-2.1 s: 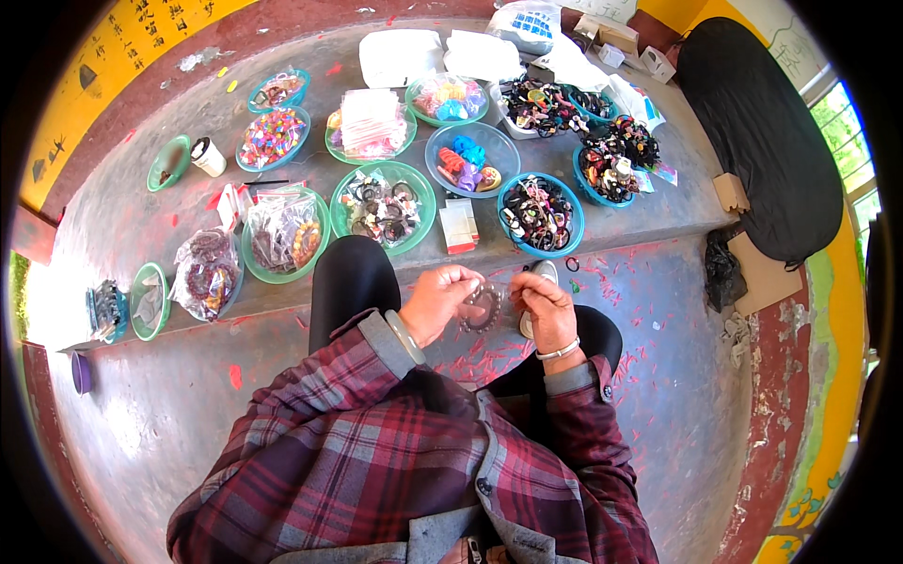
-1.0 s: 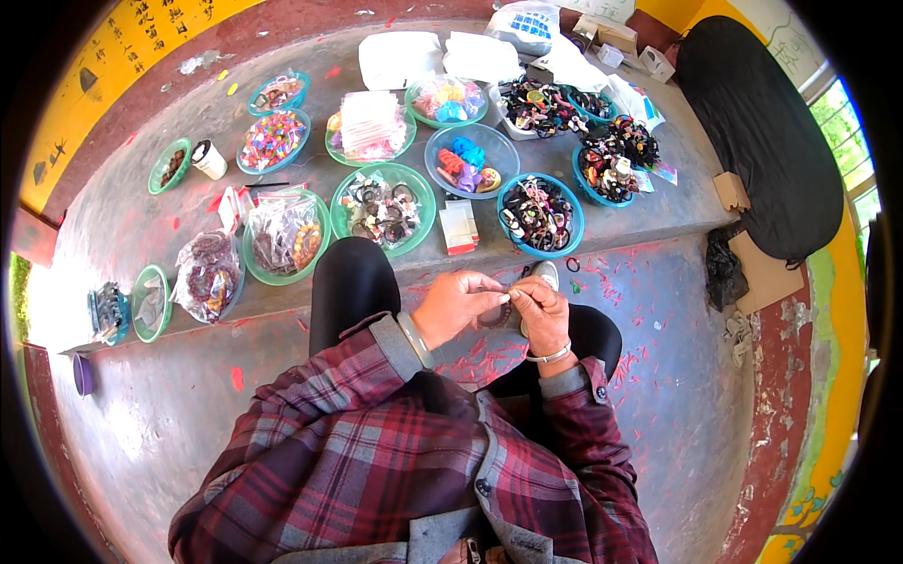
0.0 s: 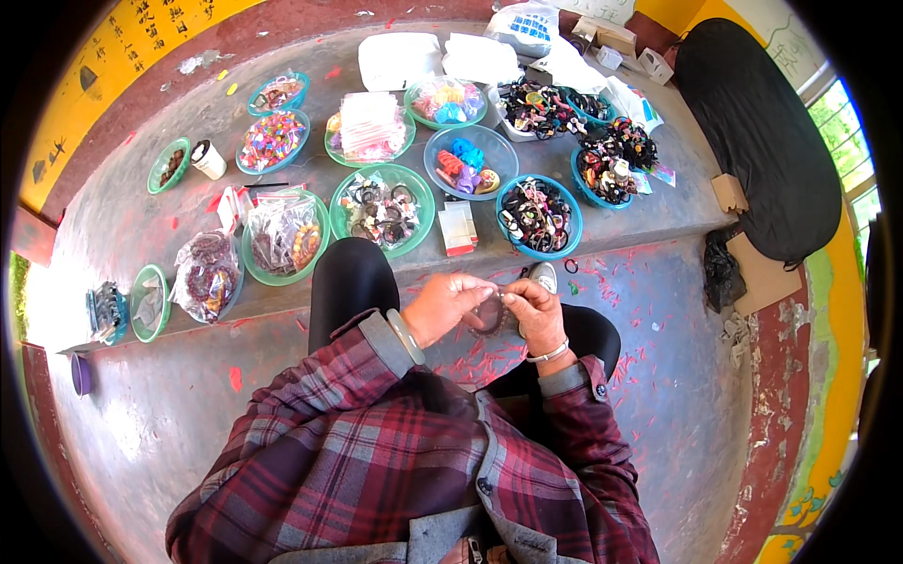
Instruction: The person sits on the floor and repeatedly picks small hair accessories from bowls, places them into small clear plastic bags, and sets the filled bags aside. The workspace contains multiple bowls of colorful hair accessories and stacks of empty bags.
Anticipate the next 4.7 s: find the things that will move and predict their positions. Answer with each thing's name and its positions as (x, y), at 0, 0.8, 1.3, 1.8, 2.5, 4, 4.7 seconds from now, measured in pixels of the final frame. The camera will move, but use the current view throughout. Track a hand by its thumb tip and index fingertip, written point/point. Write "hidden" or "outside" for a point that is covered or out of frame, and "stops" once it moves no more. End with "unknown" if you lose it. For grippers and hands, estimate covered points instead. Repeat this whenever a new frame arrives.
small clear bag with dark beaded hair tie: (485, 313) (489, 313) (454, 261) (426, 236) (390, 204) stops
left hand: (487, 291)/(496, 289) (485, 285)/(488, 291) (444, 241)/(448, 243) (392, 211)/(392, 209) (409, 226)/(419, 232) (442, 236)/(452, 251) (455, 242)/(461, 232)
right hand: (509, 294)/(506, 299) (516, 288)/(515, 297) (547, 277)/(532, 283) (535, 280)/(523, 290) (475, 264)/(479, 263) (491, 240)/(491, 229) (480, 257)/(479, 262)

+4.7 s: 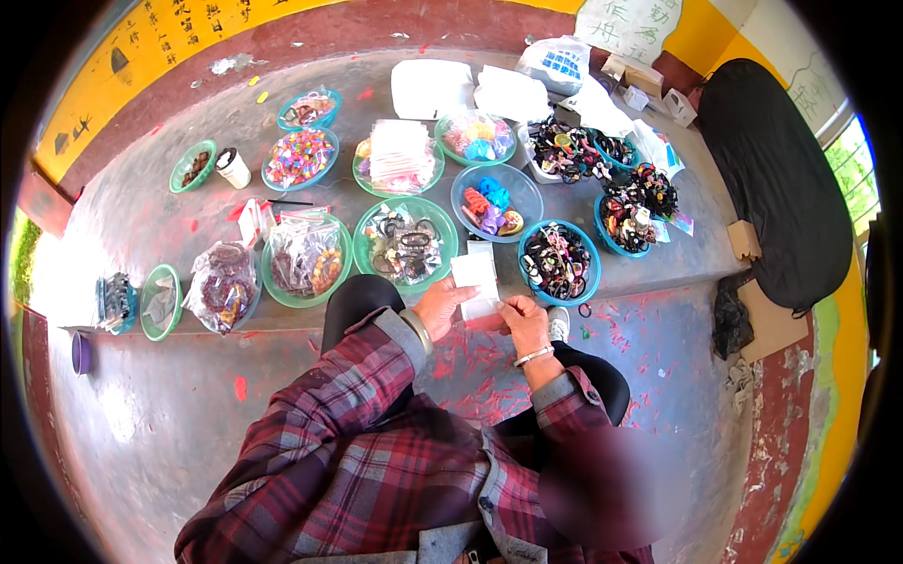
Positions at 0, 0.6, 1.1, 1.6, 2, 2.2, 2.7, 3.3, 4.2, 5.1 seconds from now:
stack of small clear bags with red strips: (477, 290) (474, 286) (472, 283) (475, 285) (470, 290) (467, 288) (457, 275) (466, 277) (487, 267) (482, 265)
single small clear bag with red strip: hidden hidden hidden hidden hidden hidden hidden hidden (531, 293) (505, 333)
left hand: (477, 287)/(483, 276) (472, 286)/(481, 276) (469, 281)/(478, 274) (467, 275)/(482, 273) (454, 266)/(469, 263) (449, 265)/(461, 261) (431, 252)/(444, 251) (442, 253)/(454, 250) (471, 275)/(474, 274) (496, 334)/(497, 337)
right hand: (500, 303)/(499, 307) (501, 306)/(503, 311) (497, 304)/(499, 309) (499, 308)/(497, 299) (497, 309)/(505, 289) (492, 309)/(503, 293) (485, 312)/(489, 309) (489, 306)/(488, 316) (556, 301)/(554, 302) (518, 337)/(524, 344)

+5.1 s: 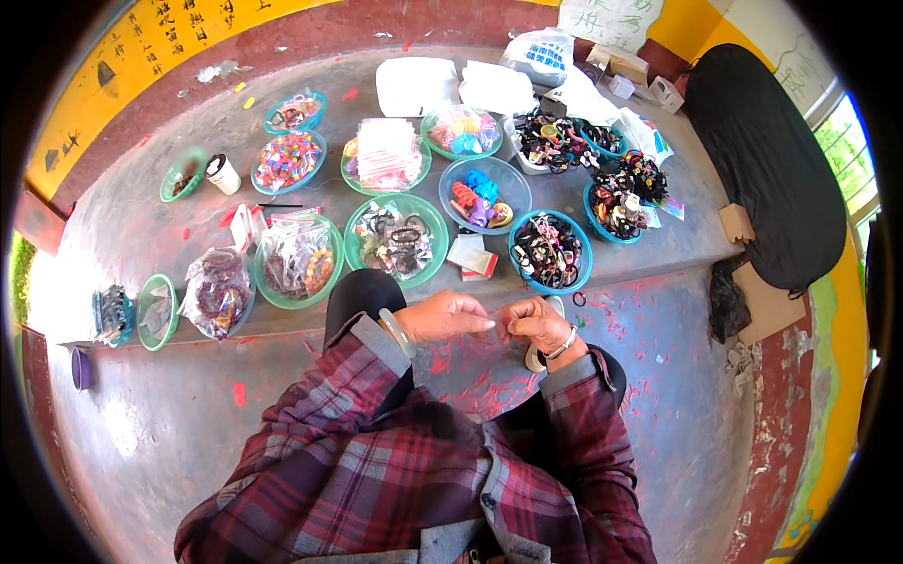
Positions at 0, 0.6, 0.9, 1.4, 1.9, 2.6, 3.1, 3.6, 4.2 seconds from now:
single small clear bag with red strip: (498, 323) (488, 289) stops
left hand: (488, 324)/(490, 327) (472, 287)/(479, 292) (479, 294)/(482, 296) (481, 305)/(478, 305) (482, 310)/(475, 307) (477, 299)/(482, 298) (480, 301)/(480, 299) (489, 309)/(488, 299) (480, 306)/(485, 308)
right hand: (511, 327)/(517, 334) (489, 313)/(484, 313) (495, 307)/(490, 308) (497, 307)/(494, 305) (496, 309)/(494, 307) (493, 311)/(494, 309) (489, 320)/(491, 319) (494, 312)/(507, 311) (493, 308)/(497, 298)

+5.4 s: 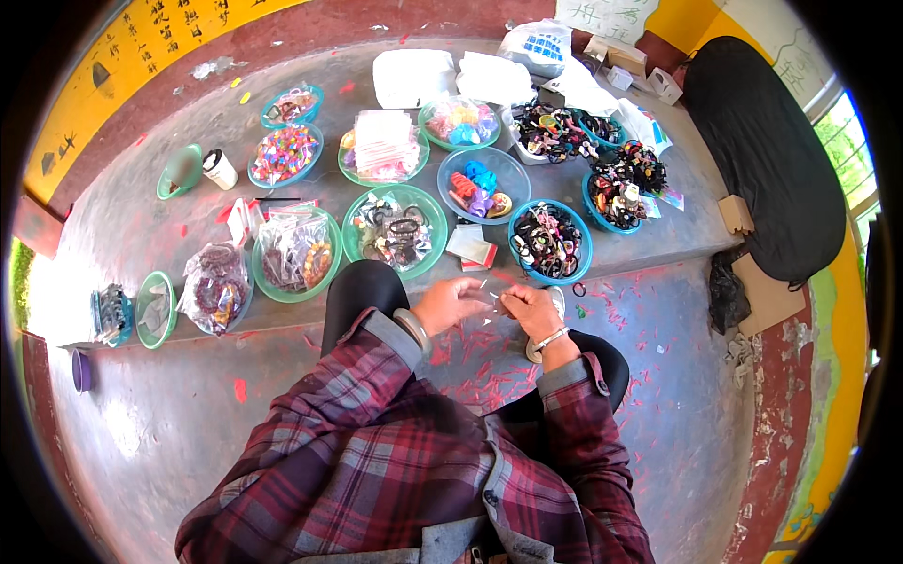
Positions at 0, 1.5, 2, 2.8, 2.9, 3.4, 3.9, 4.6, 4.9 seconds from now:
single small clear bag with red strip: (490, 302) (484, 300) (482, 305) (470, 304) (471, 304) (468, 297) (483, 300) stops
dark hair tie with pale pink ball: hidden hidden hidden hidden hidden hidden hidden (579, 276) (584, 238)
left hand: (486, 303)/(482, 282) (475, 285)/(480, 291) (484, 296)/(490, 299) (472, 293)/(477, 290) (472, 291)/(477, 287) (466, 284)/(468, 280) (475, 292)/(478, 292) (472, 299)/(473, 297) (471, 298)/(473, 300)
right hand: (505, 296)/(501, 302) (501, 294)/(504, 281) (492, 305)/(497, 300) (484, 308)/(486, 305) (484, 307)/(487, 304) (501, 296)/(498, 285) (566, 260)/(568, 264) (578, 256)/(584, 264) (590, 237)/(587, 231)

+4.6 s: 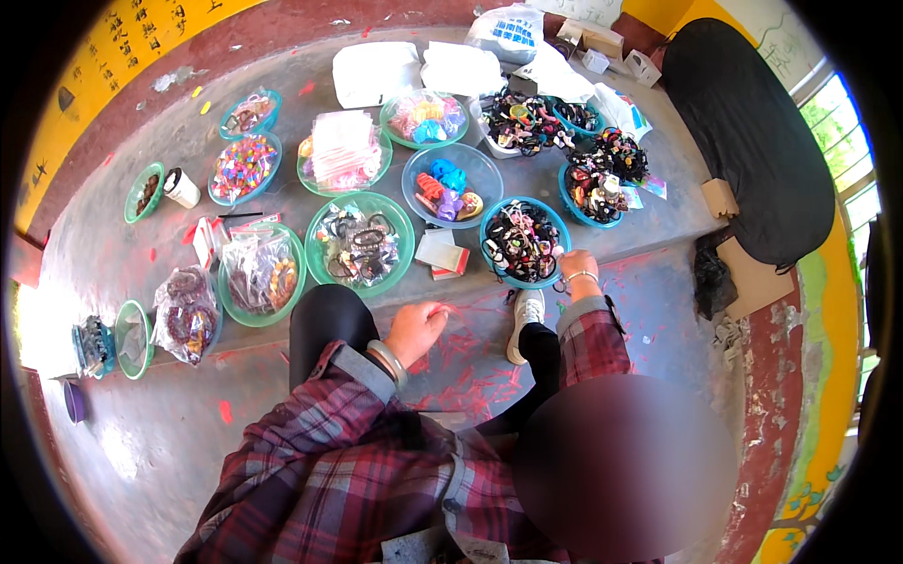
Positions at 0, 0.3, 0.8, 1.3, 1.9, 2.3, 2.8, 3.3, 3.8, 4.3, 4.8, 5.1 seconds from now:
dark hair tie with pale pink ball: (560, 275) (563, 241) (514, 286) (455, 317) (458, 312) (459, 309) (461, 305) (467, 302) (473, 299) (505, 297) (493, 303) (486, 306)
left hand: (444, 314)/(445, 311) (443, 313)/(446, 312) (451, 315)/(448, 325) (453, 317)/(449, 328) (459, 320)/(461, 323) (456, 316)/(468, 321) (447, 292)/(463, 304) (453, 306)/(464, 305) (462, 321)/(468, 319) (452, 308)/(456, 304) (450, 311)/(452, 303) (445, 312)/(450, 306)
right hand: (559, 254)/(565, 262) (570, 240)/(567, 233) (524, 281)/(506, 273) (467, 313)/(462, 309) (468, 325)/(469, 325) (467, 335)/(469, 329) (483, 311)/(470, 300) (474, 305)/(466, 287) (480, 295)/(477, 280) (514, 277)/(505, 271) (469, 311)/(473, 304) (467, 314)/(468, 310)

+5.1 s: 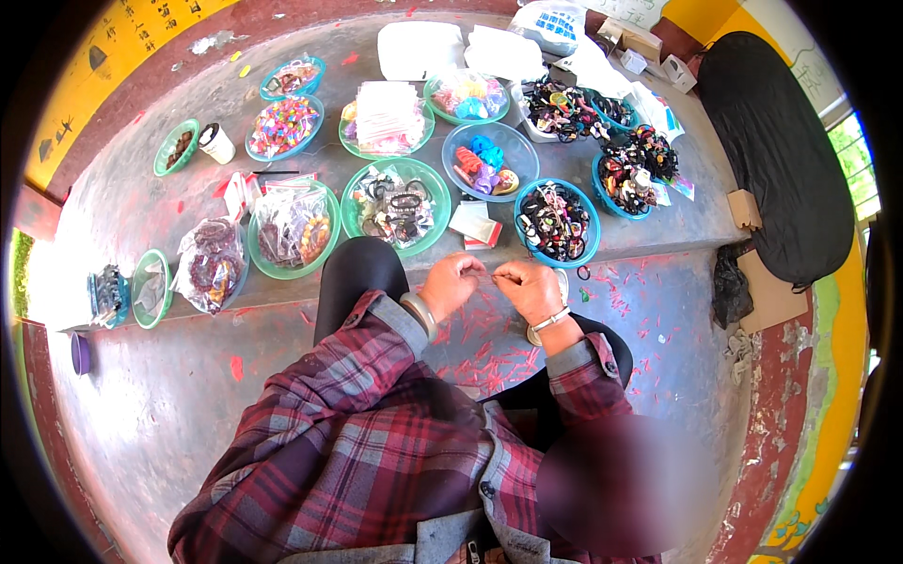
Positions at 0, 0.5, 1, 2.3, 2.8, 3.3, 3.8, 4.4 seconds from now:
single small clear bag with red strip: (484, 283) (484, 278) (486, 283) (495, 286) (490, 291) (489, 299) (496, 299) (505, 299)
dark hair tie with pale pink ball: (519, 271) (506, 275) (496, 282) (535, 522) (538, 287) hidden hidden (509, 299)
left hand: (476, 278)/(481, 271) (473, 270)/(476, 271) (482, 277)/(482, 278) (477, 282)/(482, 283) (472, 288)/(479, 291) (485, 296)/(487, 296) (487, 300)/(497, 293) (496, 319)/(509, 304)
right hand: (499, 279)/(499, 276) (511, 274)/(500, 259) (503, 285)/(489, 263) (551, 527)/(561, 559) (541, 291)/(536, 274) (498, 301)/(491, 286) (508, 300)/(499, 287) (509, 306)/(499, 282)

